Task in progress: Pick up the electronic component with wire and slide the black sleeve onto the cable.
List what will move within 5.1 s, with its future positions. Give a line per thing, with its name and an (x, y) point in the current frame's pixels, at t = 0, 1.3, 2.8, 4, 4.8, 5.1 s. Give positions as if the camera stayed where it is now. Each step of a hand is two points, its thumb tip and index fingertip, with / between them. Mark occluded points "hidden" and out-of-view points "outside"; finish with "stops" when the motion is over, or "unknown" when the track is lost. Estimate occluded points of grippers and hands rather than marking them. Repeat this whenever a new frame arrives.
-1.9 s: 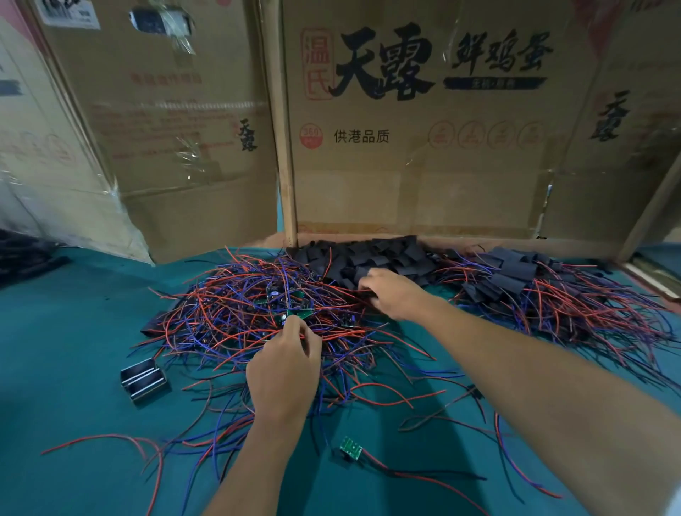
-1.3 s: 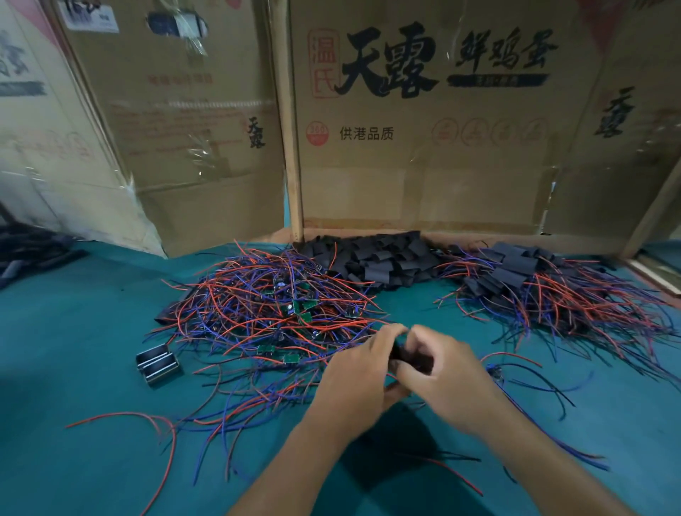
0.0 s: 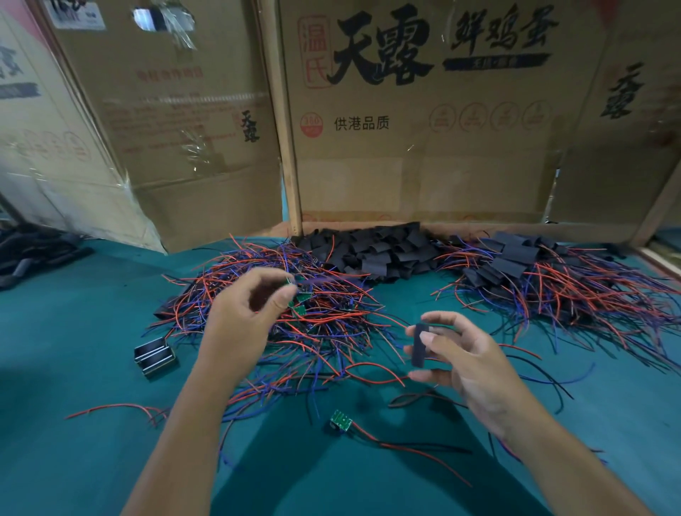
black sleeve: (419, 346) (384, 365) (399, 357) (412, 342) stops
small circuit board with wires: (292, 285) (279, 271) (317, 285) (391, 324) (398, 331) (401, 336)
left hand: (292, 288)/(291, 284) (272, 269)/(279, 279) (310, 282)/(319, 287) (398, 336)/(390, 319) (390, 332)/(403, 334) (391, 332)/(402, 339)
right hand: (423, 335)/(422, 323) (376, 381)/(376, 351) (391, 374)/(394, 342) (402, 354)/(403, 319) (408, 348)/(407, 321) (409, 351)/(406, 325)

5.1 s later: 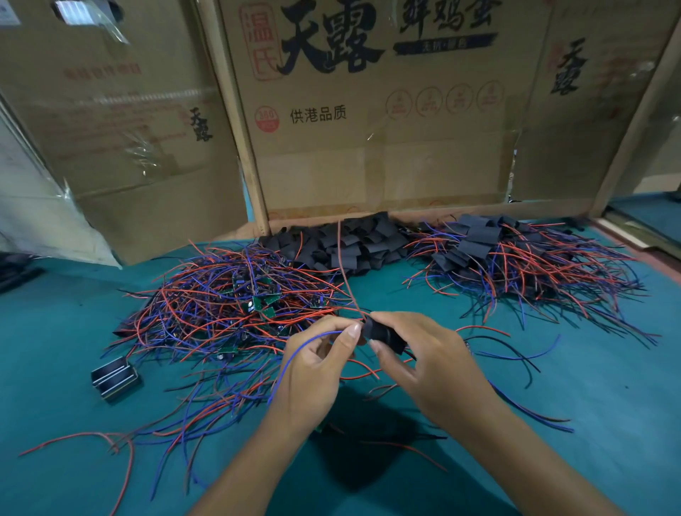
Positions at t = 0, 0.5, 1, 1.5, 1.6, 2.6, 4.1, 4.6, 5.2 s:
black sleeve: (383, 333) (414, 294) (459, 253) (492, 222) stops
small circuit board with wires: (367, 330) (403, 291) hidden hidden hidden hidden hidden hidden hidden
black sleeve: hidden hidden hidden hidden hidden (406, 344) (415, 333) (390, 357) (363, 379)
small circuit board with wires: hidden hidden hidden hidden hidden (271, 313) (258, 275) (240, 277) (247, 280)
left hand: (357, 327)/(367, 332) (346, 329)/(348, 331) (306, 318)/(307, 327) (299, 317)/(298, 332) (300, 317)/(299, 331) (262, 315)/(263, 299) (262, 286)/(252, 275) (244, 279)/(258, 269) (253, 279)/(263, 271)
right hand: (376, 343)/(372, 318) (409, 302)/(405, 287) (494, 215)/(500, 218) (342, 275)/(339, 255) (343, 276)/(339, 258) (375, 349)/(390, 350) (386, 332)/(399, 333) (357, 373)/(368, 353) (322, 398)/(332, 360)

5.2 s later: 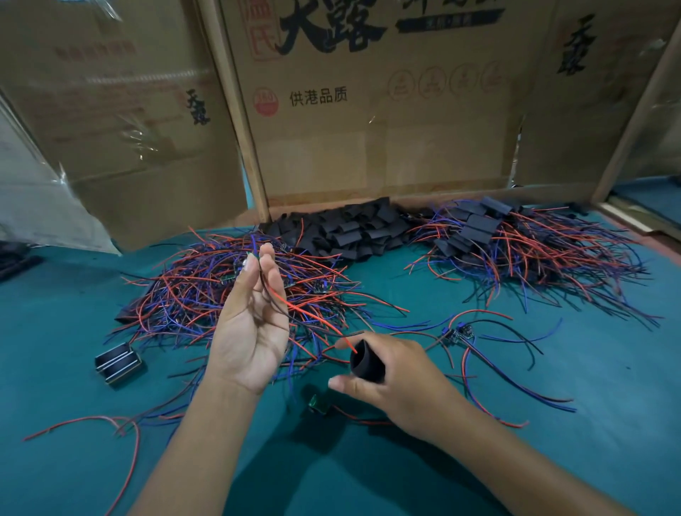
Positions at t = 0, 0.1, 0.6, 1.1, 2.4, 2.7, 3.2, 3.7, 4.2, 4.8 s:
black sleeve: (367, 362) (368, 359) (382, 345) (377, 349) (393, 329) (395, 327) (389, 331) (399, 329) (394, 348) (389, 343)
small circuit board with wires: (250, 263) (250, 263) (258, 265) (273, 269) (360, 296) (377, 317) (373, 321) (388, 325) (384, 345) (377, 340)
left hand: (256, 262)/(266, 254) (258, 260)/(270, 255) (265, 266)/(278, 259) (285, 269)/(267, 266) (356, 296)/(349, 287) (377, 305)/(370, 311) (371, 306)/(360, 314) (388, 326)/(377, 328) (381, 350)/(370, 353) (380, 347)/(362, 351)
right hand: (327, 380)/(336, 343) (328, 376)/(337, 347) (340, 358)/(349, 333) (350, 358)/(356, 323) (361, 334)/(380, 310) (364, 331)/(387, 314) (362, 334)/(376, 308) (376, 335)/(382, 305) (377, 356)/(380, 321) (370, 350)/(371, 330)

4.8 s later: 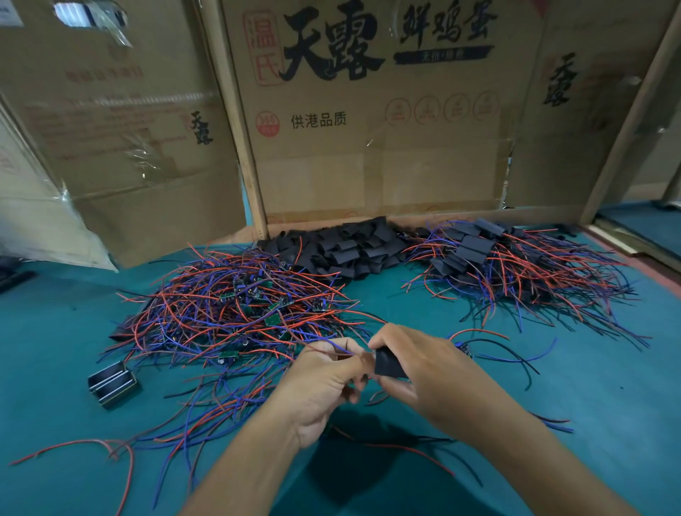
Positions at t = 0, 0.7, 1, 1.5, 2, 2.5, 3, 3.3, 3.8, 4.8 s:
black sleeve: (389, 363) (471, 225) hidden hidden hidden hidden hidden hidden hidden hidden
small circuit board with wires: (378, 361) (464, 223) hidden hidden hidden hidden hidden hidden hidden hidden
black sleeve: hidden hidden hidden hidden (326, 270) (371, 333) (386, 323) (406, 309) (467, 279) (387, 321)
small circuit board with wires: hidden hidden hidden hidden hidden hidden hidden hidden (323, 283) (248, 283)
left hand: (381, 368)/(363, 372) (339, 318)/(345, 327) (333, 320)/(327, 333) (297, 316)/(293, 330) (337, 323)/(308, 295) (383, 347)/(370, 321) (329, 311)/(334, 309) (320, 302)/(320, 287) (328, 285)/(326, 271) (245, 287)/(256, 271)
right hand: (372, 370)/(372, 350) (458, 228)/(469, 229) (476, 218)/(480, 206) (323, 278)/(332, 277) (312, 272)/(319, 280) (369, 325)/(352, 343) (387, 320)/(370, 328) (409, 300)/(389, 311) (466, 268)/(461, 276) (383, 337)/(378, 315)

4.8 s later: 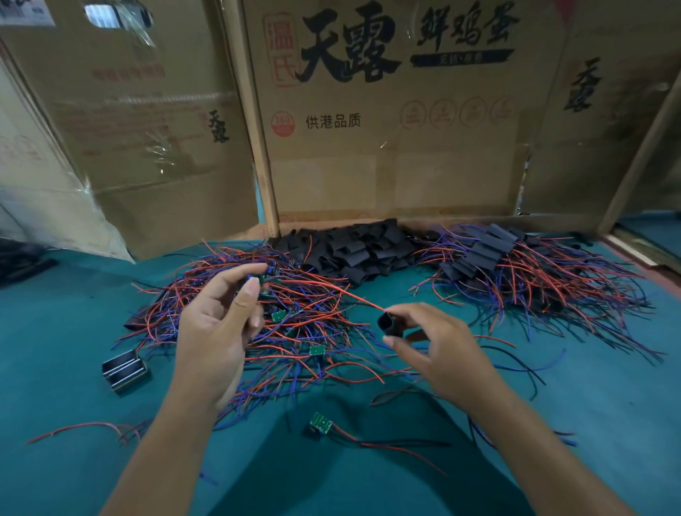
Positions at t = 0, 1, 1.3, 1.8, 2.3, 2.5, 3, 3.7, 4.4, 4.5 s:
black sleeve: (392, 323) (390, 321) (398, 316) (384, 324) (374, 335) (373, 336) (372, 338) (376, 333) (377, 339) (376, 342)
small circuit board with wires: (256, 280) (277, 297) (275, 296) (310, 311) (347, 330) (347, 330) (351, 331) (359, 330) (362, 336) (361, 339)
left hand: (253, 284)/(264, 269) (281, 298)/(293, 283) (278, 294)/(285, 280) (315, 322)/(316, 306) (354, 336)/(353, 323) (356, 339)/(351, 322) (357, 341)/(352, 324) (350, 342)/(358, 335) (352, 346)/(364, 343) (350, 348)/(361, 349)
right hand: (387, 340)/(383, 317) (385, 334)/(383, 311) (393, 330)/(391, 308) (382, 338)/(381, 313) (371, 346)/(366, 316) (370, 346)/(366, 316) (366, 350)/(363, 318) (371, 344)/(369, 318) (371, 347)/(367, 326) (369, 354)/(367, 331)

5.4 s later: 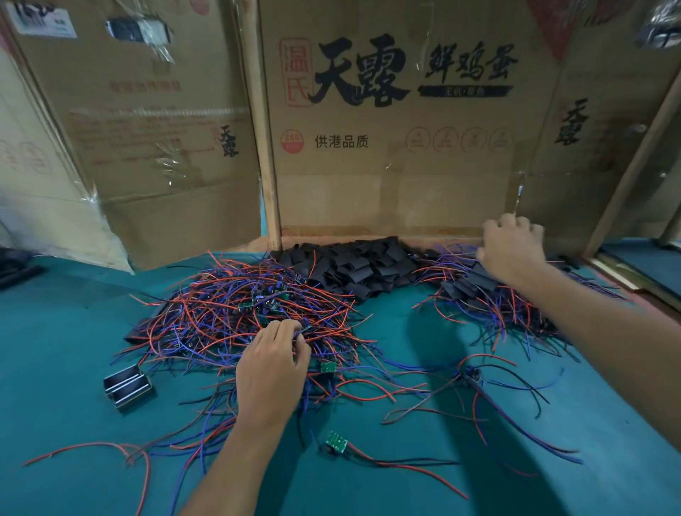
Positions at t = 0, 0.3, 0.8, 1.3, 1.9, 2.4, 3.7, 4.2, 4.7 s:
black sleeve: (481, 273) (500, 253) stops
black sleeve: hidden hidden hidden (411, 285) (449, 357) (456, 357) (429, 356) (425, 357) (415, 361)
small circuit board with wires: (328, 367) (328, 367) (328, 367) (325, 367) (313, 333) (288, 333) (307, 320) (312, 324) (357, 353)
left hand: (299, 340)/(300, 332) (298, 340)/(300, 337) (298, 341)/(301, 343) (328, 370)/(323, 362) (311, 339)/(313, 324) (329, 369)/(325, 352) (311, 326)/(322, 309) (313, 329)/(322, 312) (364, 361)/(370, 337)
right hand: (482, 248)/(495, 231) (356, 298)/(366, 288) (355, 297)/(365, 287) (404, 294)/(401, 289) (447, 330)/(412, 349) (451, 328)/(425, 345) (422, 372)/(418, 347) (422, 373)/(414, 338) (415, 381)/(411, 348)

